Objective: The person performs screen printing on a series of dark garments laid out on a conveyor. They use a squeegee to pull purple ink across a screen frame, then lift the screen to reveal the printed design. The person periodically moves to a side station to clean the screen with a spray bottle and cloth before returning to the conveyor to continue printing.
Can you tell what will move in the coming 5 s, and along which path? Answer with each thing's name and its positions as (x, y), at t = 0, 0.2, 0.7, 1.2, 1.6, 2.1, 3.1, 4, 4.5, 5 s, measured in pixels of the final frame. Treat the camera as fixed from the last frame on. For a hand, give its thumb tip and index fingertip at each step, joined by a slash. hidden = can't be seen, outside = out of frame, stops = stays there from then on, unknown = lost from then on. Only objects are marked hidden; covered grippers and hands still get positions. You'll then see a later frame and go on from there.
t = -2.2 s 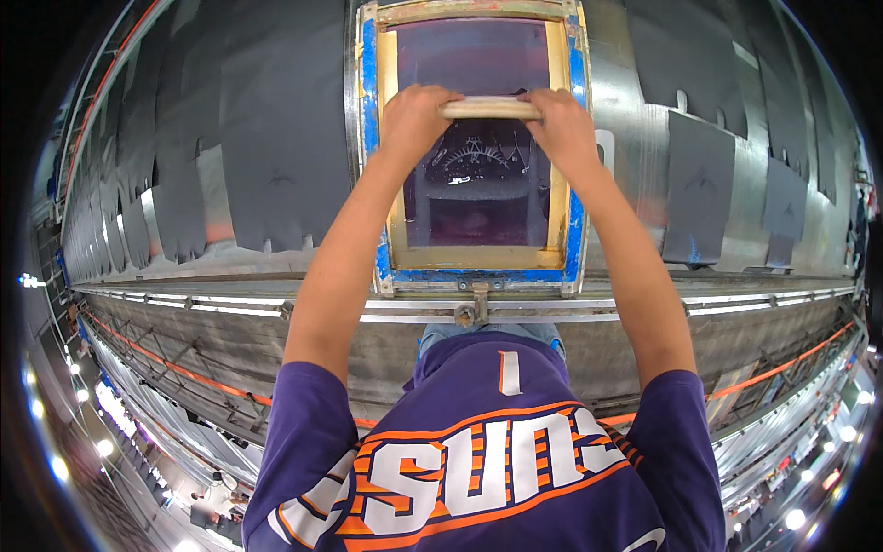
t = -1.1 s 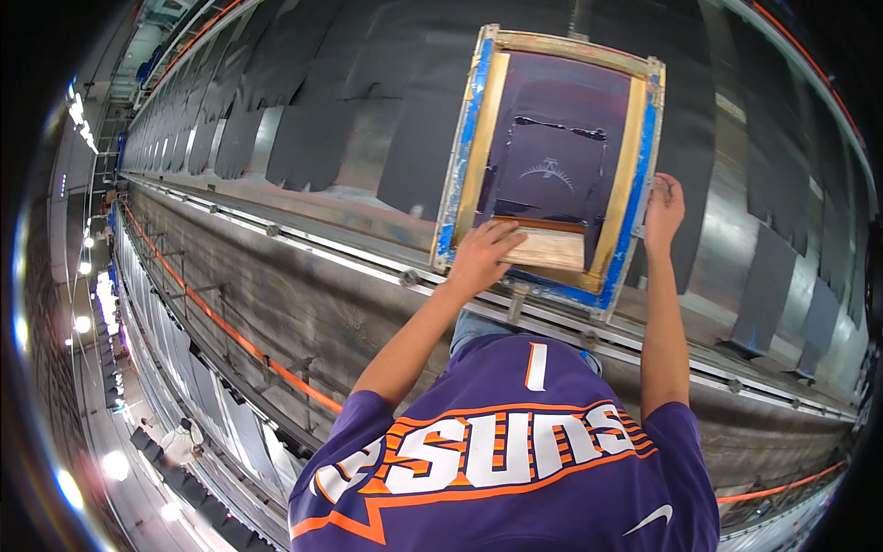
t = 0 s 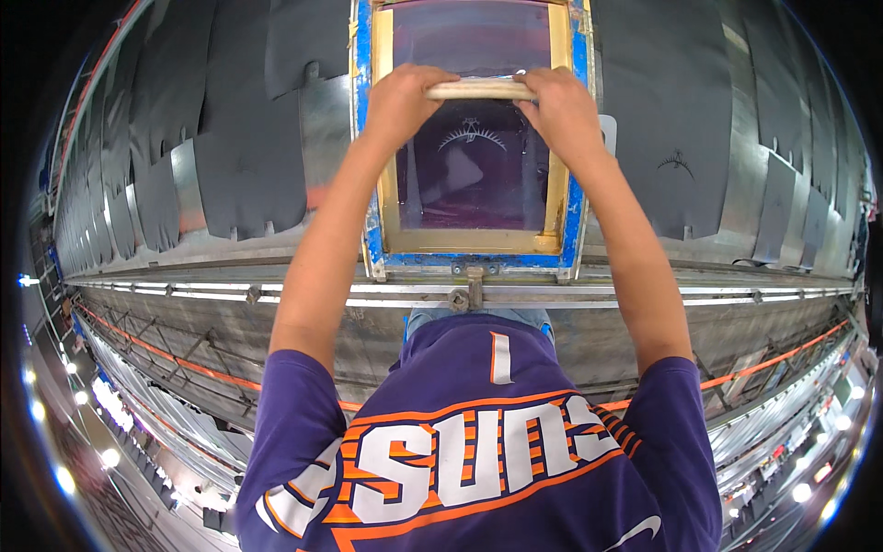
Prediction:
wooden squeegee with orange blade: (480, 90) (474, 154) (482, 89) (473, 203) (467, 215) (273, 227) (249, 150) (265, 214) (261, 223) (182, 236)
blue-taped printing screen frame: (473, 124) (473, 124) (473, 124) (473, 124) (458, 126) (253, 156) (230, 163) (230, 163) (228, 169) (158, 194)
left hand: (440, 100)/(456, 79) (432, 166)/(457, 140) (430, 98)/(450, 76) (432, 217)/(451, 196) (428, 236)/(444, 206) (258, 249)/(256, 224) (235, 167)/(238, 148) (250, 227)/(255, 208) (250, 244)/(243, 219) (178, 253)/(173, 237)
right hand: (523, 109)/(520, 79) (527, 175)/(519, 146) (533, 102)/(526, 74) (554, 187)/(569, 156) (608, 97)/(607, 93) (361, 107)/(365, 102) (279, 152)/(269, 133) (293, 224)/(282, 201) (313, 99)/(323, 90) (200, 157)/(207, 151)

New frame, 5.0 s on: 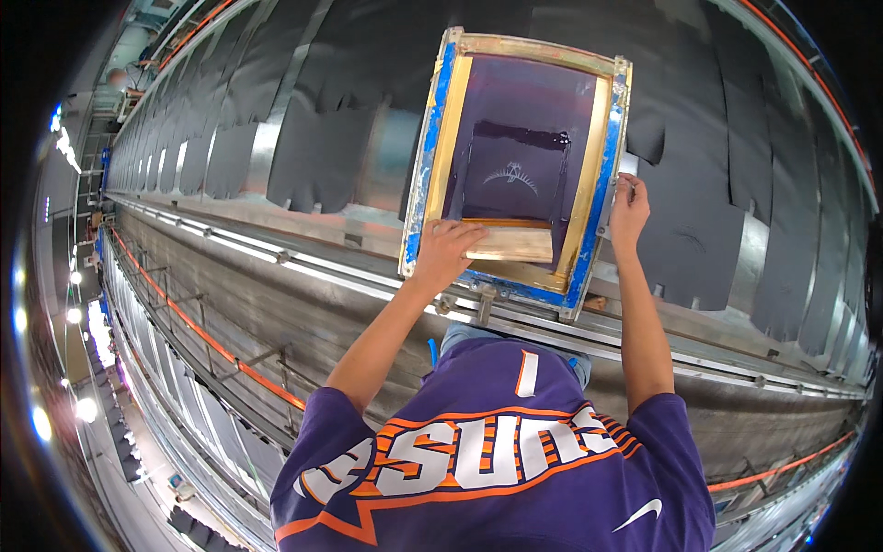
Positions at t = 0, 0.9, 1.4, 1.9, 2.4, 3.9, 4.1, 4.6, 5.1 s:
wooden squeegee with orange blade: (505, 241) (494, 157) (484, 190) (480, 227) (474, 233) (328, 146) (312, 197) (323, 176) (317, 205)
blue-taped printing screen frame: (519, 166) (487, 163) (487, 163) (487, 163) (481, 169) (332, 153) stops
left hand: (470, 260)/(485, 235) (462, 163)/(474, 149) (448, 193)/(466, 177) (442, 231)/(462, 216) (439, 245)/(455, 220) (308, 152)/(317, 141) (296, 200)/(305, 188) (307, 178)/(318, 168) (298, 214)/(306, 196)
right hand: (623, 179)/(623, 178) (532, 168)/(533, 148) (528, 212)/(522, 190) (517, 251)/(515, 228) (596, 158)/(596, 153) (350, 153)/(350, 139) (335, 209)/(333, 190) (345, 186)/(345, 171) (410, 137)/(420, 135)

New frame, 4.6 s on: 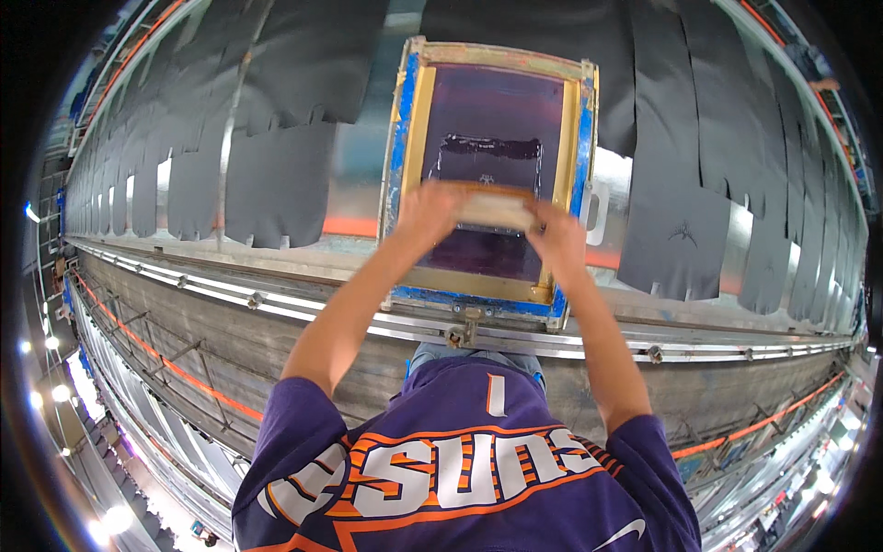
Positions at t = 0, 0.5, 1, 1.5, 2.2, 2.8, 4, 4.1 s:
wooden squeegee with orange blade: (486, 208) (484, 250) (323, 237) (273, 254) (280, 176) (281, 178) (277, 237) (272, 238)
blue-taped printing screen frame: (490, 177) (485, 177) (327, 164) (285, 172) (282, 179) (282, 179) (285, 173) (279, 171)
left hand: (449, 208)/(468, 195) (444, 261)/(464, 237) (299, 256)/(304, 231) (257, 265)/(260, 247) (259, 188)/(268, 172) (260, 188)/(269, 172) (259, 250)/(262, 229) (254, 252)/(256, 231)
right hand: (531, 227)/(529, 207) (599, 172)/(598, 167) (436, 143)/(437, 138) (374, 150)/(381, 146) (303, 188)/(300, 169) (307, 187)/(302, 169) (368, 138)/(381, 132) (360, 134)/(373, 129)

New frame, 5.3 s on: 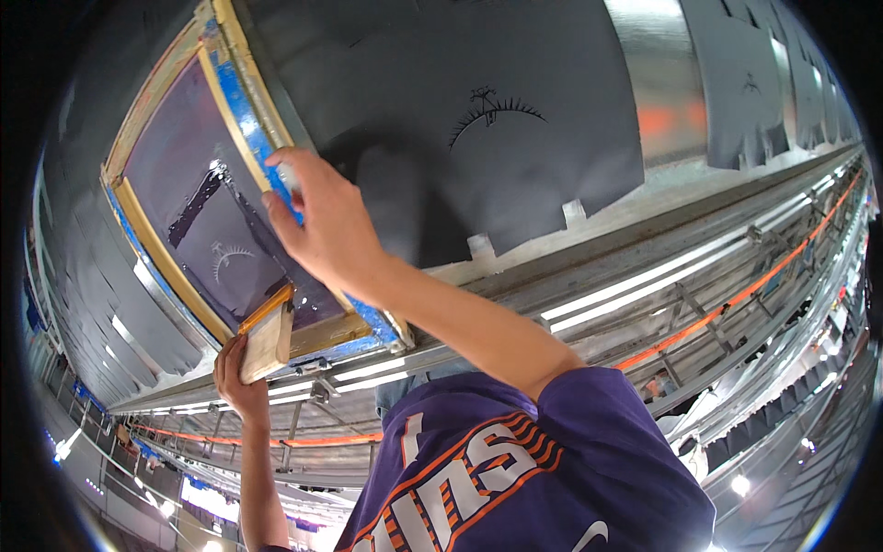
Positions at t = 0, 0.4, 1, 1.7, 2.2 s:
wooden squeegee with orange blade: (266, 338) (264, 348) (270, 335) (296, 302) (306, 352)
blue-taped printing screen frame: (228, 207) (224, 198) (227, 215) (223, 229) (229, 236)
left hand: (250, 353)/(241, 335) (254, 355)/(239, 339) (254, 354)/(245, 335) (284, 325)/(278, 310) (289, 366)/(284, 352)
right hand: (274, 197)/(281, 160) (273, 205)/(279, 166) (283, 193)/(284, 158) (316, 116)/(324, 101) (324, 116)/(335, 96)

